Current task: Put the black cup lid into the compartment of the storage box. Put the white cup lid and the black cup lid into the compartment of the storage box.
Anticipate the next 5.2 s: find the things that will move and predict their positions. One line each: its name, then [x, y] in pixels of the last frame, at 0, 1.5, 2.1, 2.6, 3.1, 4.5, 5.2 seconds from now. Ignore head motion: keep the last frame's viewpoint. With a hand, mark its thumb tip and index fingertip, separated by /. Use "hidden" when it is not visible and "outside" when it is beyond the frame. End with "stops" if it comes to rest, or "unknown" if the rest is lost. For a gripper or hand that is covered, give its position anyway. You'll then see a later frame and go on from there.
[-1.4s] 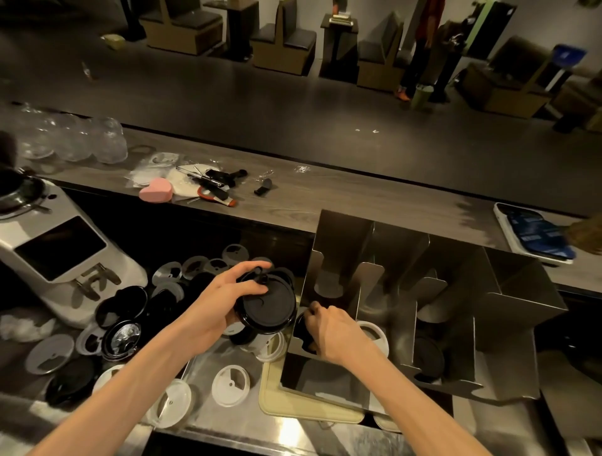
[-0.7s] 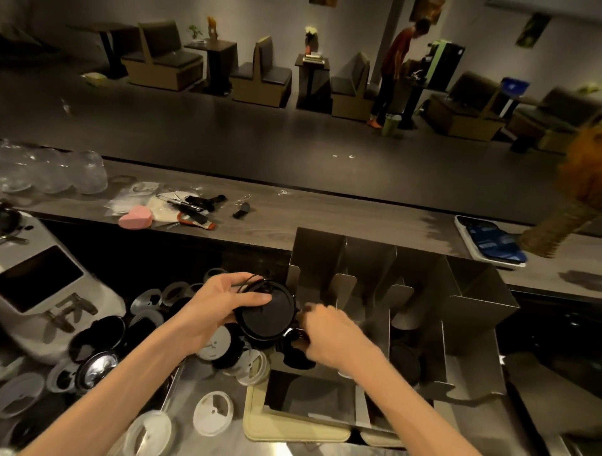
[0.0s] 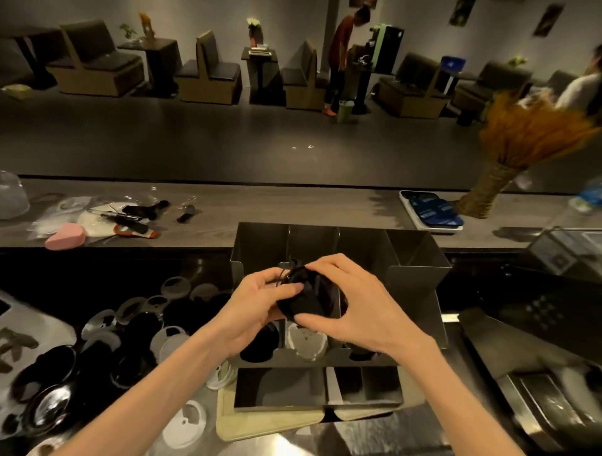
matte black cup lid: [306, 295] [350, 340] [361, 347] stops
white cup lid: [184, 424] [184, 424] [184, 424] [184, 424] [184, 424] [159, 413] [142, 387]
white cup lid: outside outside outside outside outside [113, 411] [79, 389]
left hand: [301, 286]/[307, 278] [324, 307]/[324, 300] [289, 308]/[289, 300] [149, 349]/[155, 341] [67, 447]/[69, 435] [109, 450]/[102, 420] [95, 389]/[103, 389]
right hand: [300, 315]/[302, 264] [360, 348]/[354, 325] [330, 316]/[329, 300] [191, 342]/[187, 314] [133, 407]/[138, 382] [127, 434]/[161, 391] [112, 405]/[144, 361]

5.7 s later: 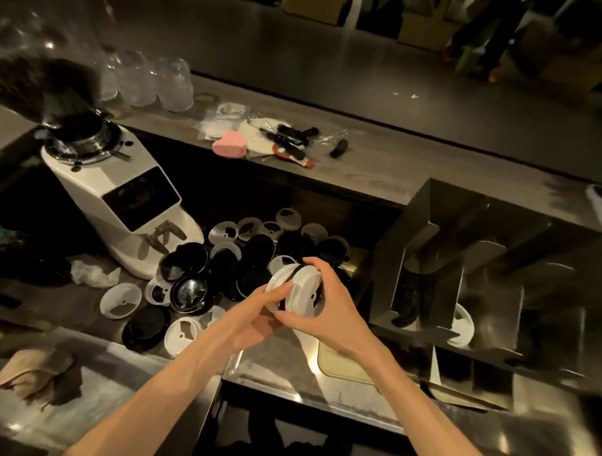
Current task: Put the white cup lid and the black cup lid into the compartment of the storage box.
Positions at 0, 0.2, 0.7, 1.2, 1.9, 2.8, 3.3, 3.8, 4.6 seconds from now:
white cup lid: [306, 291] [330, 283] [416, 285] [507, 301] [537, 310] [453, 318] [471, 334] stops
white cup lid: [280, 285] [293, 280] [381, 274] [458, 296] [445, 268] [418, 280] [461, 282] [494, 290] [558, 308]
glossy black cup lid: [293, 279] [308, 281] [393, 282] [469, 298] [480, 275] [456, 278] [520, 292] outside [601, 323]
glossy black cup lid: hidden [304, 283] [389, 282] [466, 299] [462, 273] [438, 277] [484, 284] [532, 301] [578, 324]
left hand: [292, 287]/[307, 289] [313, 279]/[325, 280] [403, 264]/[421, 268] [504, 262]/[513, 283] [494, 254]/[489, 252] [453, 250]/[461, 253] [492, 254]/[516, 268] [533, 263]/[563, 280] outside/[582, 312]
right hand: [278, 313]/[302, 259] [302, 308]/[327, 251] [393, 316]/[413, 240] [497, 344]/[510, 252] [519, 331]/[528, 270] [453, 336]/[452, 299] [517, 336]/[526, 235] [590, 339]/outside [592, 358]/[598, 276]

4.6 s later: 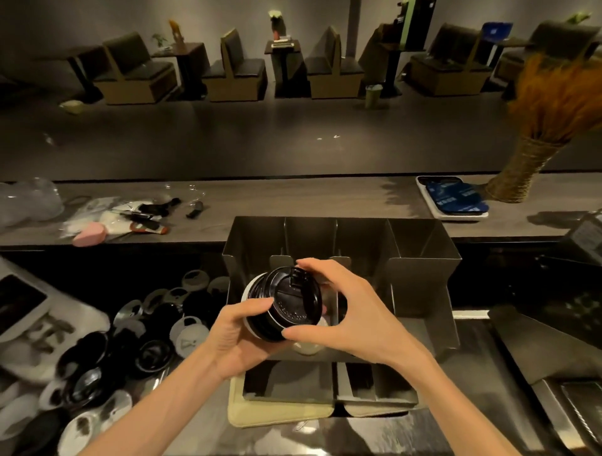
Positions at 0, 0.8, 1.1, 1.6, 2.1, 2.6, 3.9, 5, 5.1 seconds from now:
white cup lid: [249, 299] [136, 314] [131, 316] [133, 317] [146, 307] [176, 296] [172, 303] [278, 295] [271, 298]
glossy black cup lid: [293, 299] [243, 315] [246, 329] [243, 334] [212, 335] [212, 335] hidden hidden hidden
glossy black cup lid: [266, 307] [180, 305] [177, 307] [185, 308] [200, 292] [248, 285] [253, 326] hidden hidden
left hand: [280, 320]/[303, 294] [166, 285]/[190, 278] [159, 288]/[186, 280] [154, 284]/[191, 278] [169, 271]/[196, 268] [178, 264]/[210, 268] [167, 265]/[210, 281] [273, 268]/[304, 278] [270, 261]/[306, 283]
right hand: [288, 331]/[296, 262] [236, 335]/[240, 287] [245, 340]/[250, 309] [244, 339]/[246, 314] [175, 315]/[194, 255] [216, 307]/[233, 254] [227, 319]/[234, 291] [263, 320]/[287, 258] [265, 333]/[276, 260]

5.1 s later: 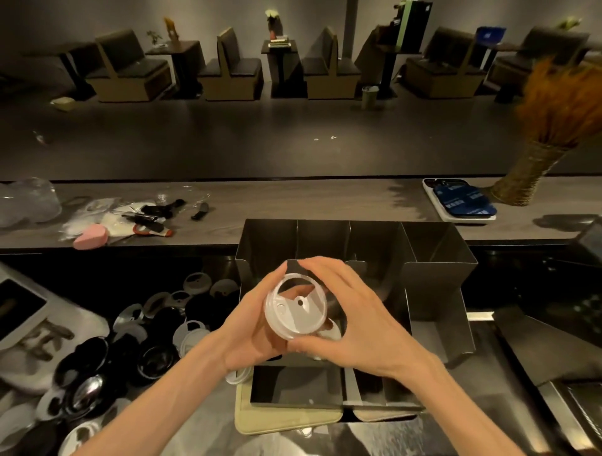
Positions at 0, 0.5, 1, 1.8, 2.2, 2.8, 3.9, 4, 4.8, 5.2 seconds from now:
white cup lid: [296, 306] [322, 316] [308, 334] [324, 332] stops
white cup lid: [81, 439] [81, 439] [81, 439] [81, 439] [81, 439] [66, 443] [101, 446] [108, 442] [115, 441] [119, 432]
black cup lid: [156, 362] [156, 362] [156, 362] [156, 362] [156, 362] [156, 362] [151, 390] [153, 398] [165, 423] [173, 415]
left hand: [291, 267]/[327, 289] [261, 273]/[279, 283] [247, 293]/[263, 294] [194, 276]/[201, 269] [129, 326]/[132, 317] [91, 454]/[67, 431] [115, 453]/[98, 422] [121, 451]/[106, 418] [134, 443]/[113, 418] [133, 441]/[117, 413]
right hand: [290, 341]/[298, 266] [312, 339]/[320, 277] [310, 344]/[317, 319] [220, 280]/[228, 248] [148, 324]/[155, 289] [132, 389]/[142, 353] [135, 393]/[147, 386] [139, 402]/[153, 397] [162, 432]/[167, 415] [169, 427]/[174, 414]

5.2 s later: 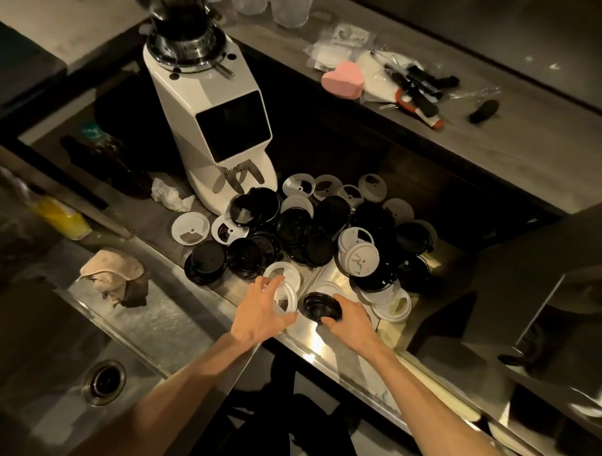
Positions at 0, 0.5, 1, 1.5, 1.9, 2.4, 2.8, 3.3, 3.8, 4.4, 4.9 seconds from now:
white cup lid: [284, 298] [294, 301] [364, 299] [554, 369] outside outside outside outside outside outside hidden
black cup lid: [321, 307] [343, 284] [366, 278] [472, 307] [593, 321] outside [555, 332] [489, 321] [489, 322] [499, 337] [499, 337]
white cup lid: [326, 290] [321, 277] [347, 283] [409, 293] [476, 303] [597, 323] [555, 288] [557, 294] [565, 294] outside outside
left hand: [297, 316]/[283, 278] [302, 298]/[299, 286] [367, 251]/[389, 268] [521, 264]/[533, 291] outside outside outside/[599, 278] outside outside outside outside
right hand: [322, 321]/[327, 310] [332, 304]/[340, 283] [382, 292]/[379, 276] [485, 370]/[538, 273] outside outside [584, 366]/outside [520, 346]/[530, 318] [518, 345]/[528, 306] outside outside

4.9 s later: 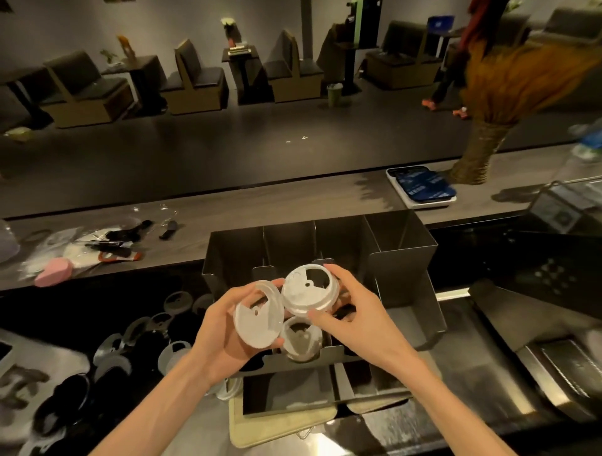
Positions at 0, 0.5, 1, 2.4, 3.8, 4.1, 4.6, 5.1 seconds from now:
white cup lid: [259, 315] [236, 333] [209, 336] [280, 299] [286, 337] [286, 337] [283, 333] [283, 333]
white cup lid: [309, 290] [303, 313] [293, 338] [291, 344] hidden hidden hidden hidden
left hand: [264, 286]/[287, 285] [252, 304]/[267, 307] [225, 303]/[247, 311] [271, 300]/[278, 285] [229, 317]/[235, 308] [222, 313]/[228, 304] [183, 295]/[190, 284] [99, 357]/[107, 344]
right hand: [306, 314]/[317, 266] [292, 341]/[299, 286] [301, 347]/[290, 316] [275, 325]/[277, 271] [294, 342]/[289, 323] [291, 358]/[285, 319] [236, 273]/[233, 258] [124, 342]/[123, 321]

